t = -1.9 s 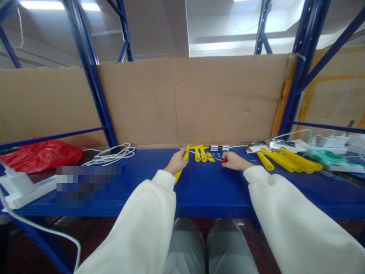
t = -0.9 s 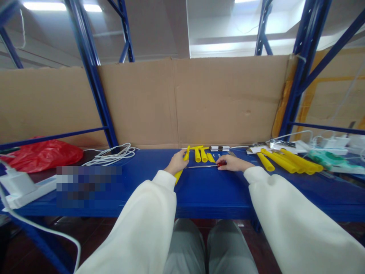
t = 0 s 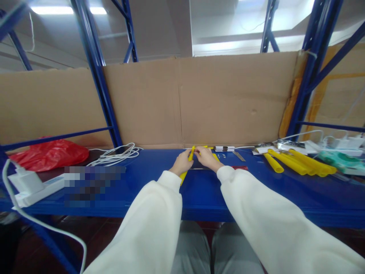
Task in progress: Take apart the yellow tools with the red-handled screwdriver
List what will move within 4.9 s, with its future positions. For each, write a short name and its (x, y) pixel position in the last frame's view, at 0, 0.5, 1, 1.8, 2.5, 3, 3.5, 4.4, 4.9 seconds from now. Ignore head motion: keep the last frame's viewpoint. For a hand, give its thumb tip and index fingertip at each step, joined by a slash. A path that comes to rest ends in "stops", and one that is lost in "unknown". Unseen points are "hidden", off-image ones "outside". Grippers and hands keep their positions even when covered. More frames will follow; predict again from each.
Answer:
thin metal blade: hidden hidden hidden hidden (212, 153) (236, 143) (239, 152) (238, 155) (240, 156)
small silver screw: (196, 151) (215, 148) (224, 156) (223, 155) (223, 156) (224, 156) (224, 156) (224, 156) hidden
left hand: (191, 160)/(194, 151) (190, 161)/(191, 150) (191, 161)/(192, 153) (190, 160)/(191, 156) (193, 161)/(201, 156) (192, 161)/(201, 155) (193, 161)/(201, 155) (194, 161)/(202, 156) (196, 161)/(204, 157)
right hand: (195, 152)/(192, 153) (218, 151)/(214, 152) (226, 157)/(224, 159) (223, 154)/(223, 156) (208, 155)/(208, 158) (236, 143)/(238, 143) (238, 152)/(243, 152) (241, 151)/(243, 150) (210, 155)/(200, 154)

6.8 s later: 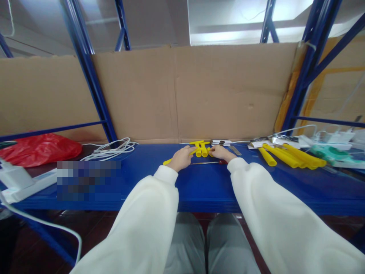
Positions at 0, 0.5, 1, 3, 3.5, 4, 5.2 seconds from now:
right hand: (207, 152)/(208, 154) (207, 153)/(207, 154) (218, 150)/(213, 149) (218, 148)/(213, 147) unknown

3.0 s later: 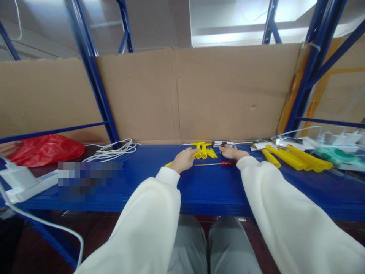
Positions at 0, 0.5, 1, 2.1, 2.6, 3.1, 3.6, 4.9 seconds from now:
yellow T-shaped scraper: (184, 158) (184, 158) (184, 159) (185, 159) (182, 157) (182, 158) (182, 154) (194, 149)
left hand: (194, 157)/(199, 150) (194, 157)/(199, 150) (193, 157)/(199, 150) (194, 157)/(199, 150) (189, 156)/(192, 150) (186, 158)/(190, 154) (185, 159)/(184, 154) (195, 151)/(193, 145)

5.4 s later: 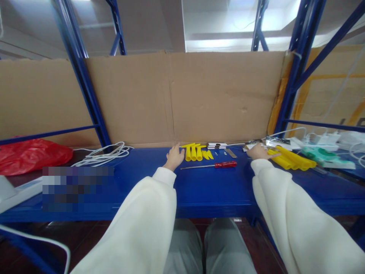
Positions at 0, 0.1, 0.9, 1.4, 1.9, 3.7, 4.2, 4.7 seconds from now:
yellow T-shaped scraper: (276, 158) (274, 155) (254, 131) (204, 148) (199, 148) hidden (177, 142) (176, 141)
black and white card sleeve: (255, 143) (254, 141) (243, 118) (193, 139) (191, 139) (193, 143) (197, 147) (206, 138)
left hand: (182, 149)/(181, 143) (183, 150)/(181, 144) (185, 148)/(184, 140) (191, 148)/(192, 142) (192, 145)/(194, 144) unknown

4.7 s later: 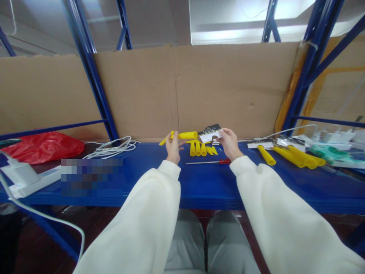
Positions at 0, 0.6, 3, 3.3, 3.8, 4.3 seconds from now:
yellow T-shaped scraper: (181, 136) (182, 146) (186, 155) (186, 155) (182, 157) (178, 160)
black and white card sleeve: (210, 134) (215, 137) (219, 140) stops
left hand: (176, 130)/(171, 131) (183, 138)/(176, 136) (186, 143)/(188, 141) (188, 143)/(190, 142) (187, 146)/(188, 146) (184, 150)/(186, 151)
right hand: (217, 131)/(221, 130) (224, 133)/(224, 133) (225, 145)/(220, 140) (225, 141)/(221, 140) (220, 163)/(221, 162) (219, 163)/(221, 161)

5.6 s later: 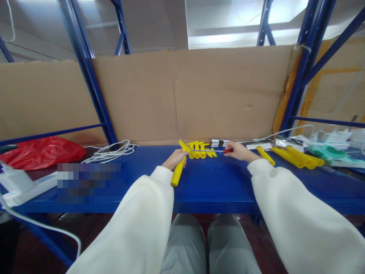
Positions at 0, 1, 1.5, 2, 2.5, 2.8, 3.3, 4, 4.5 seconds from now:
red-handled screwdriver: (220, 151) (220, 147) (216, 149) (214, 150) (213, 154) stops
right hand: (224, 154)/(227, 151) (226, 146)/(227, 147) (222, 149)/(220, 149) (221, 151)/(219, 151) (219, 156)/(218, 156) (220, 156)/(219, 156) (220, 158)/(219, 158) stops

